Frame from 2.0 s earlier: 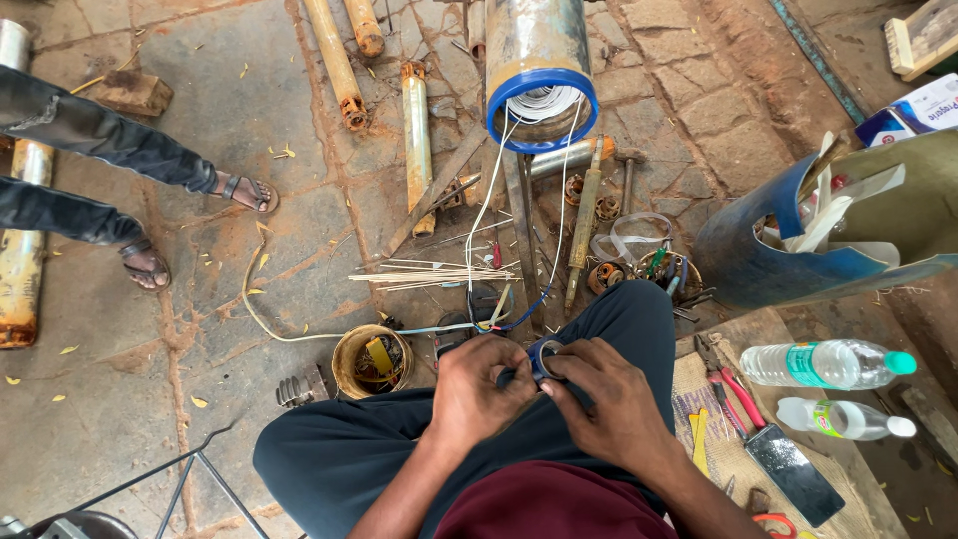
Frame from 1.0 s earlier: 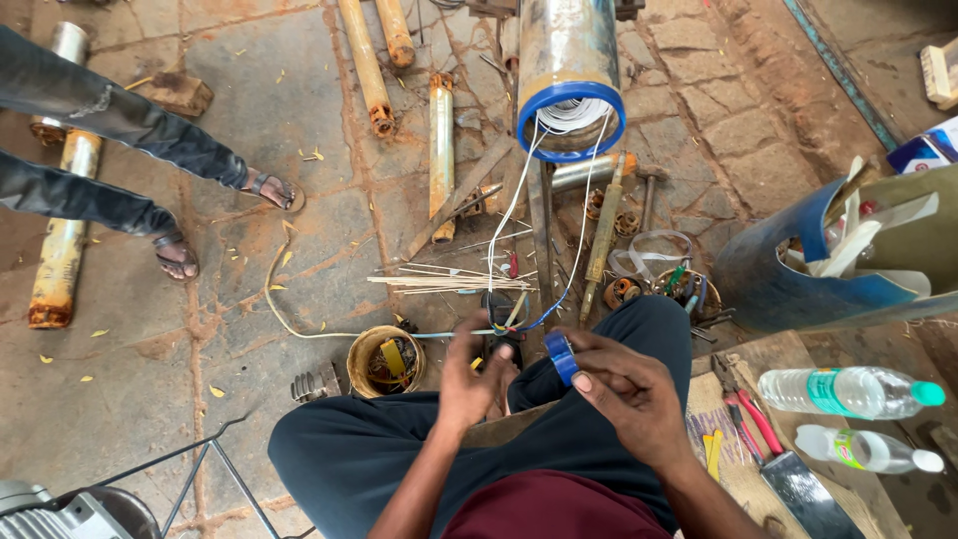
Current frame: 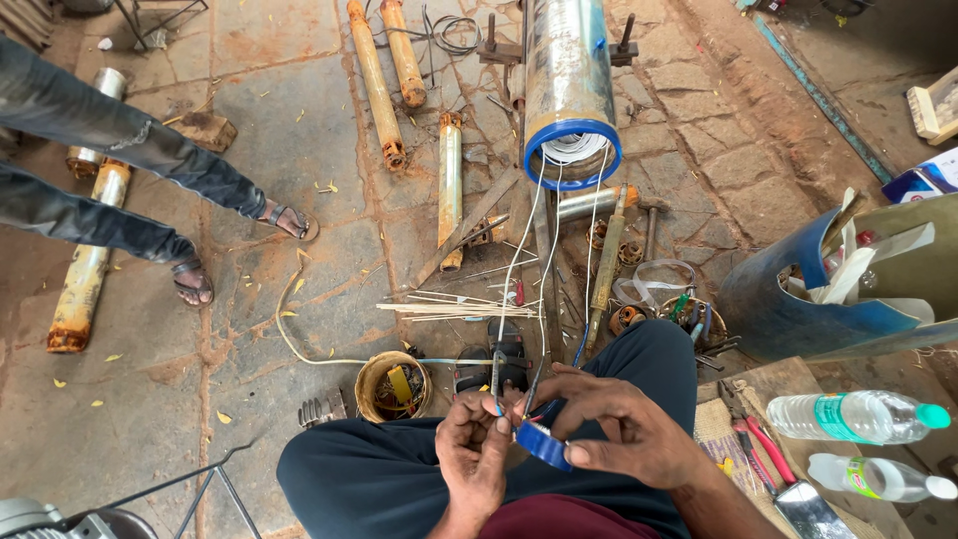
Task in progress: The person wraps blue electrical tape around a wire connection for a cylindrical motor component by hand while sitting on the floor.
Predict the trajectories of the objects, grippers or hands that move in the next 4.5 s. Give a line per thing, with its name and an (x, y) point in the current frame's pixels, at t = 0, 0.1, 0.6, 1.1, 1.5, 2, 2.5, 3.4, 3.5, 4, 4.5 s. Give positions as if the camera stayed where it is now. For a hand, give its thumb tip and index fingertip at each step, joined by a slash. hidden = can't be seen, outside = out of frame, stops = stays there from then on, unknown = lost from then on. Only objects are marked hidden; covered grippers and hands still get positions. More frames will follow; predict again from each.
blue electrical tape roll: (542, 445) (543, 458) (555, 482) (575, 447) (559, 434) (519, 325) (524, 334) (526, 411) (520, 403) (515, 387) (582, 379)
white motor lead wires spliced to a cable: (521, 404) (520, 408) (519, 397) (539, 405) (487, 337) (526, 361) (508, 341) (570, 357) (582, 354) (579, 361) (569, 377)
left hand: (504, 416)/(501, 407) (498, 412)/(491, 402) (487, 393)/(471, 366) (508, 421)/(504, 402) (479, 341)/(471, 330) (507, 370)/(501, 363) (502, 355)/(490, 336) (534, 389)/(539, 383) (530, 402)/(541, 394) (537, 391)/(533, 387) (542, 397)/(535, 390)
right hand: (574, 463)/(559, 452) (578, 476)/(560, 463) (603, 514)/(580, 502) (618, 480)/(602, 455) (594, 466)/(582, 449) (542, 340)/(538, 297) (532, 365)/(548, 288) (561, 456)/(503, 375) (560, 447)/(523, 379) (545, 431)/(538, 399) (578, 416)/(550, 363)

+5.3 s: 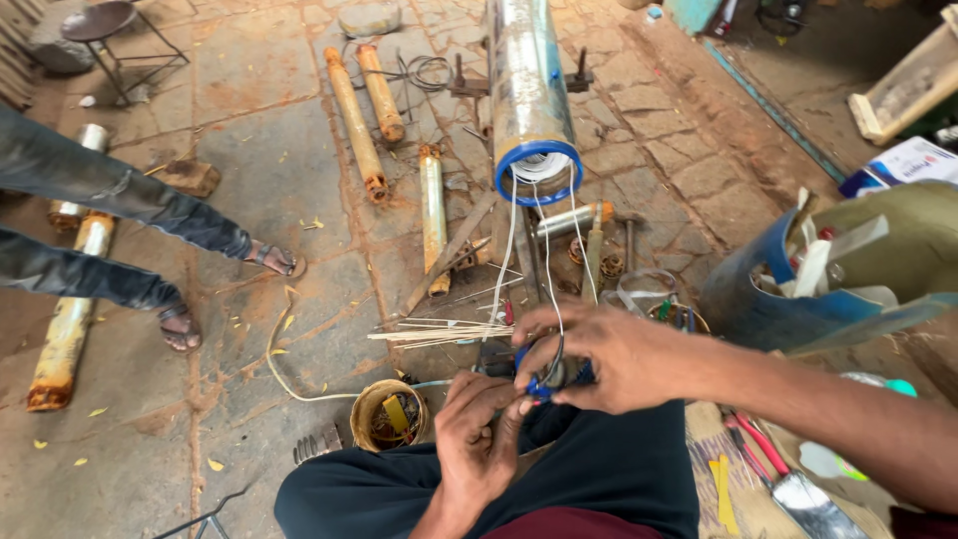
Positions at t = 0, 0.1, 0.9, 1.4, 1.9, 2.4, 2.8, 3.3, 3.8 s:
blue electrical tape roll: (542, 367) (570, 388) (568, 395) (479, 390) (560, 397) (520, 376) (513, 403) (559, 401) (529, 384)
white motor lead wires spliced to a cable: (549, 370) (555, 370) (549, 379) (531, 362) (540, 379) (535, 353) (547, 367) (542, 372) (534, 361)
left hand: (527, 399)/(522, 391) (531, 397)/(525, 389) (530, 403)/(522, 397) (519, 405)/(506, 400) (526, 402)/(520, 394) (521, 405)/(507, 392) (526, 417)/(532, 408) (529, 398)/(519, 389) (528, 402)/(520, 394)
right hand: (563, 412)/(525, 378) (576, 420)/(540, 374) (574, 443)/(537, 390) (488, 419)/(471, 359) (576, 436)/(536, 382) (529, 418)/(489, 374) (530, 440)/(513, 375) (577, 449)/(547, 392) (546, 421)/(501, 385)

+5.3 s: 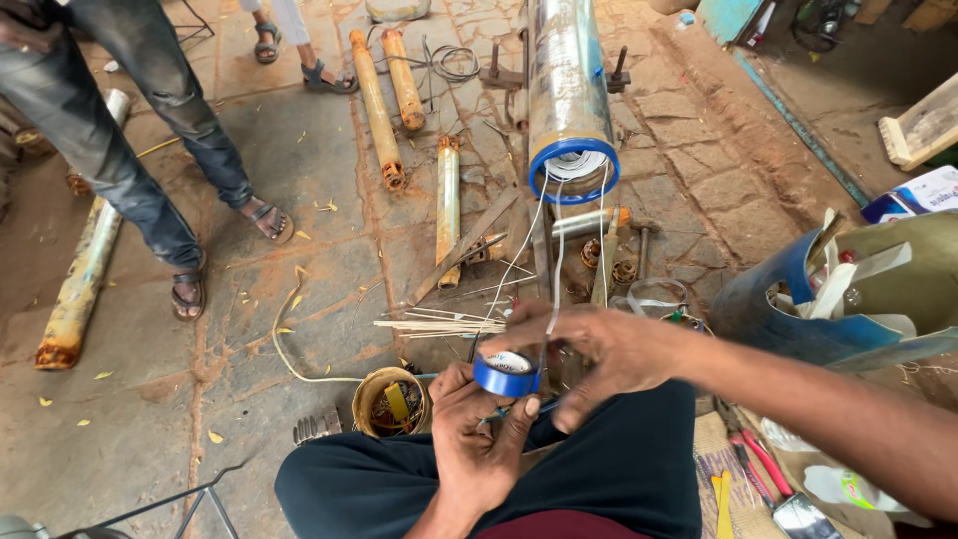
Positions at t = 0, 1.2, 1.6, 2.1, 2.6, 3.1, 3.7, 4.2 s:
blue electrical tape roll: (506, 371) (578, 393) (516, 373) (523, 388) (569, 391) (531, 378) (525, 373) (519, 381)
right hand: (551, 420)/(494, 356) (599, 433)/(564, 376) (525, 396)/(491, 350) (555, 421)/(535, 376) (592, 434)/(551, 382) (541, 413)/(505, 372) (520, 384)/(494, 351) (524, 390)/(526, 357)

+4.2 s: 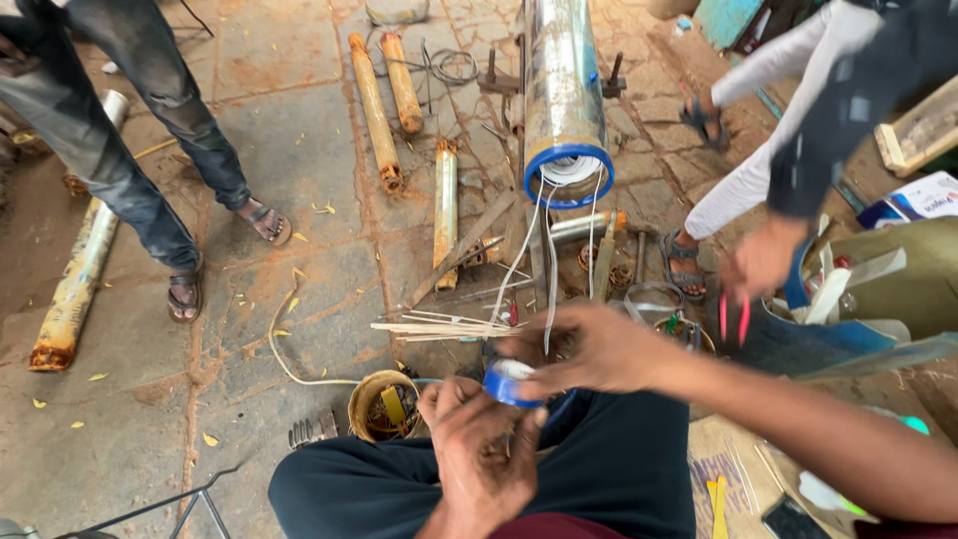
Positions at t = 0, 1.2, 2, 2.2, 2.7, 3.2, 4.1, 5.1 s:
blue electrical tape roll: (513, 382) (542, 390) (517, 369) (543, 373) (524, 366) (527, 366) (531, 357) (528, 354)
white motor lead wires spliced to a cable: (543, 359) (545, 354) (546, 377) (536, 392) (545, 374) (550, 368) (540, 370) (555, 358)
left hand: (543, 413)/(532, 400) (532, 394)/(524, 380) (549, 403)/(541, 396) (532, 391)/(528, 378) (545, 388)/(535, 389) (535, 398)/(538, 388) (532, 385)/(531, 375) (544, 385)/(540, 380)
right hand: (518, 391)/(520, 358) (586, 425)/(555, 380) (516, 375)/(517, 340) (545, 392)/(510, 353) (518, 367)/(499, 332) (556, 391)/(537, 354) (542, 376)/(514, 345) (552, 378)/(543, 347)

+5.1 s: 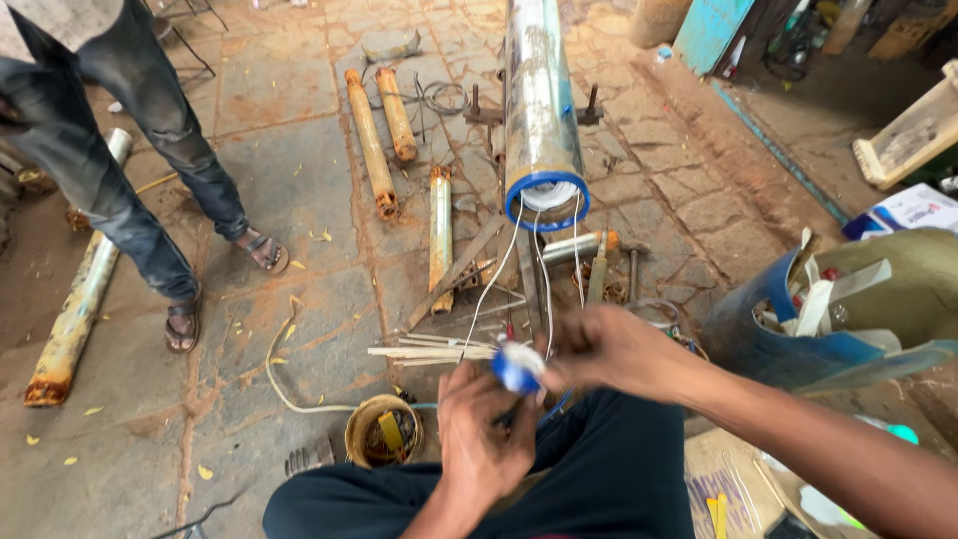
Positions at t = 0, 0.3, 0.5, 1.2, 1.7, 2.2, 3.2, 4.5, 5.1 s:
blue electrical tape roll: (518, 368) (549, 376) (558, 388) (521, 353) (561, 377) (556, 375) (546, 369) (702, 400) (691, 504)
white motor lead wires spliced to a cable: (543, 371) (536, 373) (544, 364) (548, 365) (539, 365) (543, 377) (551, 378) (539, 405) (505, 395)
left hand: (534, 398)/(530, 394) (529, 390)/(529, 377) (531, 389)/(531, 368) (533, 393)/(535, 384) (520, 384)/(522, 365) (528, 401)/(529, 390) (546, 392)/(541, 383) (545, 436)/(535, 403) (516, 428)/(511, 406)
right hand: (542, 392)/(533, 362) (563, 409)/(524, 361) (572, 409)/(552, 368) (536, 384)/(527, 354) (574, 407)/(551, 372) (565, 411)/(523, 364) (525, 365)/(513, 339) (688, 411)/(706, 414) (726, 536)/(745, 529)

